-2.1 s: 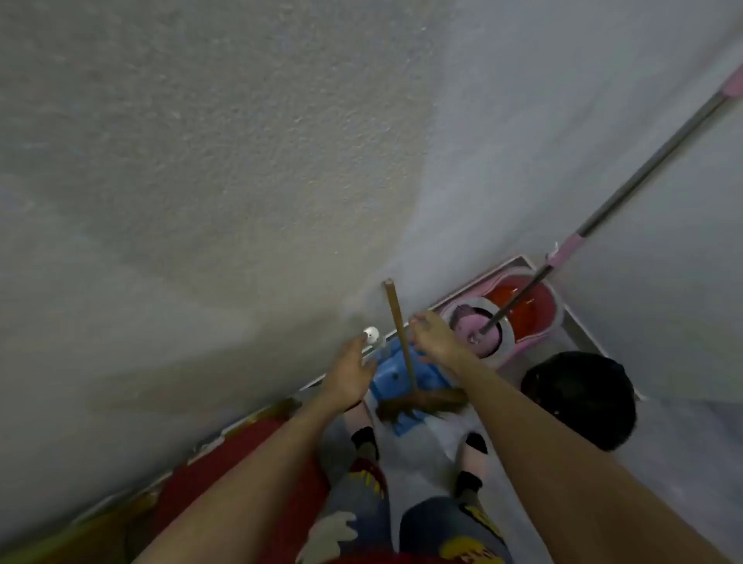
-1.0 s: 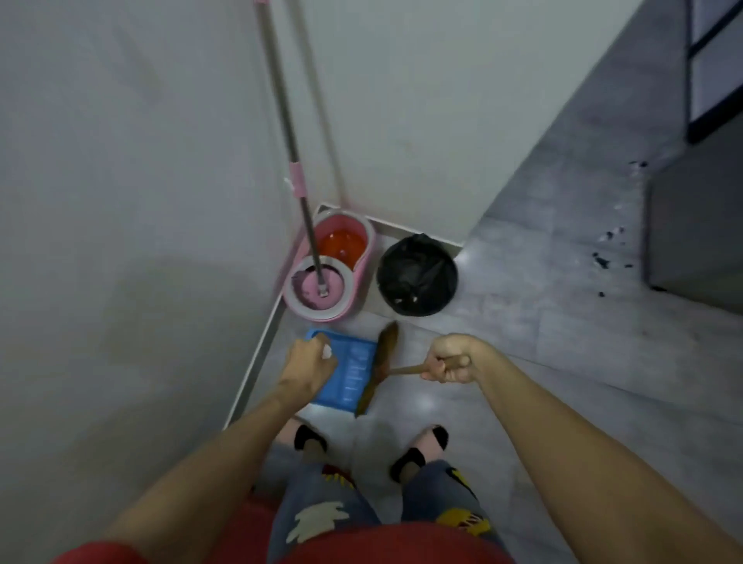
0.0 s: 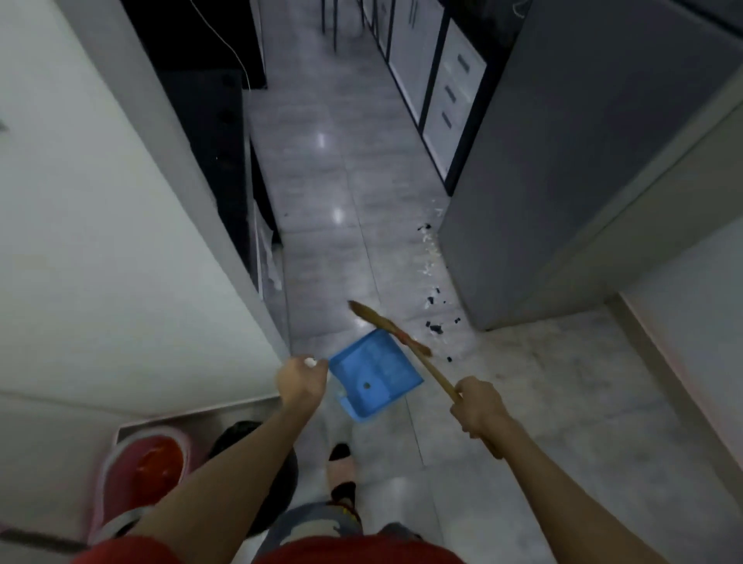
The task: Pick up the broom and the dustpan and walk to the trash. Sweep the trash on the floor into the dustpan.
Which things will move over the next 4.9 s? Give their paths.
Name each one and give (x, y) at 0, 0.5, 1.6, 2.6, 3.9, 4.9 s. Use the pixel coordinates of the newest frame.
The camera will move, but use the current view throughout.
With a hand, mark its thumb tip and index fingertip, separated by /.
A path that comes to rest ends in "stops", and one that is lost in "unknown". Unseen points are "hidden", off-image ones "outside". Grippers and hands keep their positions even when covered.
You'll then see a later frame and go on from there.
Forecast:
straw broom with wooden handle: (412, 347) (402, 202) (420, 67) (445, 68) (509, 120) (483, 122)
blue dustpan with white handle: (373, 376) (375, 236) (395, 71) (425, 45) (462, 78) (446, 80)
left hand: (322, 362)/(322, 374) (328, 208)/(326, 219) (372, 50)/(369, 56) (424, 36)/(423, 25) (443, 55)/(442, 57) (428, 56)/(427, 58)
right hand: (457, 406)/(458, 396) (455, 253)/(449, 253) (437, 93)/(436, 99) (437, 72)/(436, 77) (493, 129)/(492, 134) (465, 131)/(465, 137)

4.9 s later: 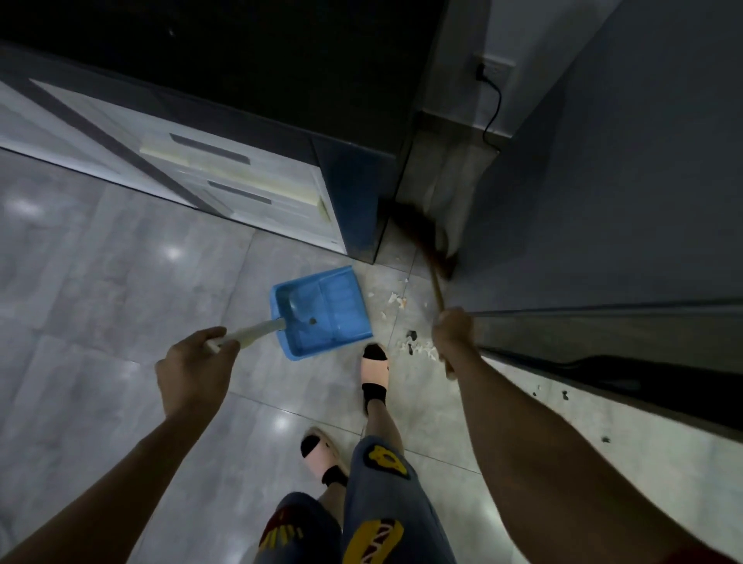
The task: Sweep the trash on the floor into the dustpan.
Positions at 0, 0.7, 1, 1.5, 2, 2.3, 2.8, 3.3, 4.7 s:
straw broom with wooden handle: (431, 262) (367, 371) (347, 388) (391, 376) (432, 433) (445, 429) (437, 444) (455, 525) outside
blue dustpan with white handle: (319, 313) (250, 449) (254, 466) (325, 494) (369, 550) outside outside outside outside
left hand: (230, 337)/(222, 326) (159, 475)/(154, 459) (159, 505)/(152, 489) outside/(225, 552) outside outside outside outside outside
right hand: (441, 324)/(443, 321) (414, 461)/(411, 443) (397, 450)/(393, 433) (447, 431)/(436, 413) (533, 501)/(520, 479) (489, 487)/(487, 468) (459, 491)/(460, 473) outside outside

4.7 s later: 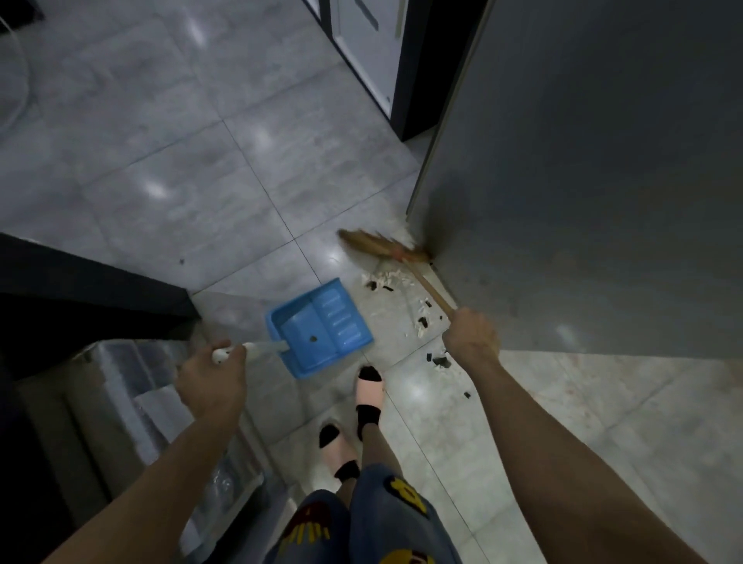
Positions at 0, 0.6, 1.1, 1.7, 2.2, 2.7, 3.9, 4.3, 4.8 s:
straw broom with wooden handle: (407, 264) (418, 342) (436, 365) (457, 395) (461, 445) (491, 499) (462, 446) (425, 432) (434, 357)
blue dustpan with white handle: (318, 329) (304, 389) (317, 419) (355, 473) (357, 511) (347, 526) (339, 507) (344, 496) (339, 468)
left hand: (238, 347)/(228, 347) (214, 415)/(211, 410) (234, 446)/(232, 440) (265, 519)/(259, 512) (267, 550)/(260, 539) (261, 554)/(252, 548) (261, 539)/(253, 532) (266, 534)/(257, 524) (262, 515)/(253, 506)
right hand: (456, 328)/(457, 323) (456, 398)/(458, 393) (489, 446)/(483, 430) (523, 490)/(510, 467) (516, 537)/(498, 520) outside (500, 537)/(483, 530) (481, 526)/(460, 514) (465, 412)/(463, 406)

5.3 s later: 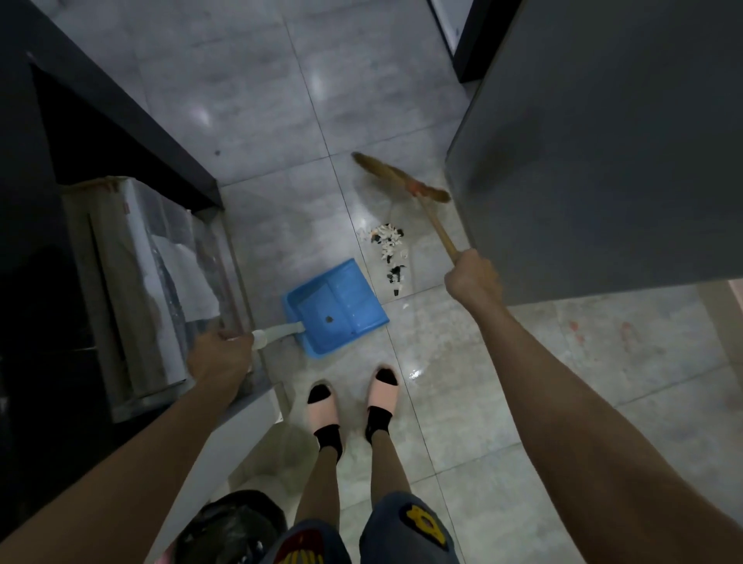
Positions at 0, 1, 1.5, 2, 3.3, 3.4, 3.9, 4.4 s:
straw broom with wooden handle: (423, 200) (428, 263) (445, 281) (391, 321) (374, 315) (356, 316) (390, 215) (352, 323)
blue dustpan with white handle: (333, 308) (338, 326) (334, 334) (331, 338) (314, 347) (314, 346) (316, 362) (307, 384)
pile of black and white scraps: (390, 251) (390, 251) (390, 251) (349, 322) (322, 331) (321, 330) (319, 345) (310, 368)
left hand: (248, 334)/(229, 342) (275, 377)/(262, 384) (277, 390)/(266, 377) (271, 388)/(262, 380) (269, 420)/(259, 415) (268, 419)/(258, 417) (266, 443)/(260, 443) (276, 469)/(267, 464)
right hand: (459, 269)/(460, 261) (469, 330)/(472, 322) (491, 370)/(491, 351) (483, 406)/(470, 380) (446, 366)/(432, 353) (456, 375)/(439, 357) (442, 272)/(441, 263) (426, 386)/(426, 373)

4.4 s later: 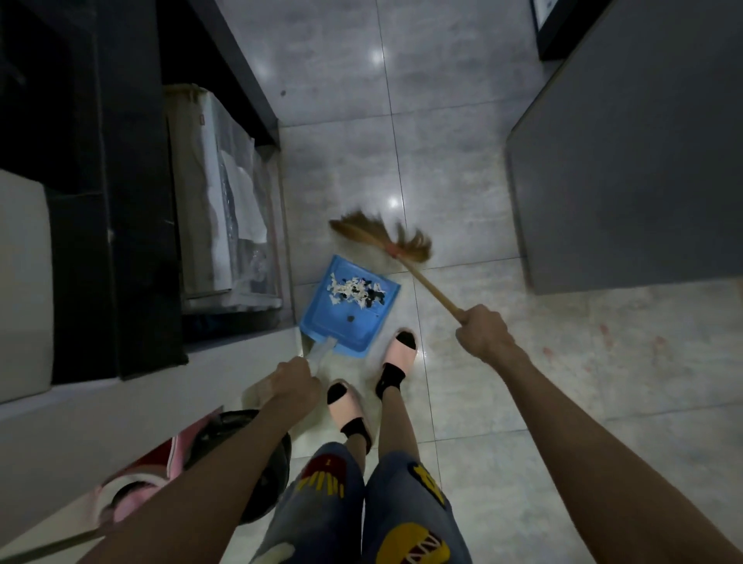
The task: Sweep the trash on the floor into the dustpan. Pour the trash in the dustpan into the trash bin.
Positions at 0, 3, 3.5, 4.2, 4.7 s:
straw broom with wooden handle: (402, 259) (419, 430) outside outside outside
blue dustpan with white handle: (349, 307) (375, 509) outside outside outside
pile of black and white scraps: (355, 292) (374, 487) outside outside outside
left hand: (310, 374)/(301, 370) outside outside outside outside
right hand: (464, 329)/(463, 320) (531, 474)/(510, 452) outside outside outside

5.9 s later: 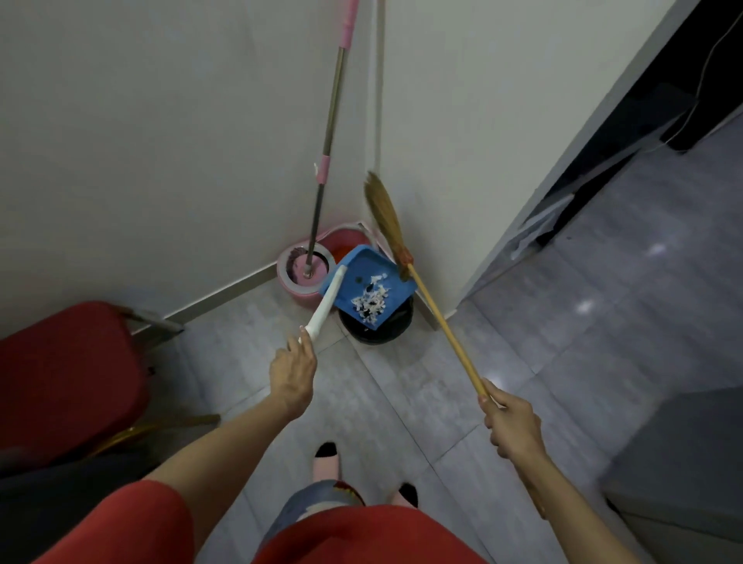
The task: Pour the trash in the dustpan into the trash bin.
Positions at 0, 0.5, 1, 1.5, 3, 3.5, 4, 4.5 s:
straw broom with wooden handle: (416, 277) (429, 282) (427, 286) (463, 297) (630, 291) (626, 247) (605, 239) (580, 250)
blue dustpan with white handle: (367, 286) (374, 289) (367, 282) (387, 307) (572, 291) (583, 252) (567, 253) (563, 248)
pile of black and white scraps: (370, 300) (374, 318) stops
left hand: (296, 367)/(299, 325) (313, 388)/(306, 386) (302, 394)/(296, 394) (322, 324)/(321, 323) (580, 231)/(580, 227) (579, 233)/(583, 232) (553, 231)/(550, 233) (547, 251)/(539, 233)
right hand: (486, 391)/(481, 372) (500, 403)/(496, 385) (501, 411)/(495, 392) (500, 353)/(488, 335) (656, 237)/(661, 237) (637, 220)/(635, 220) (608, 220)/(603, 222) (561, 229)/(563, 232)

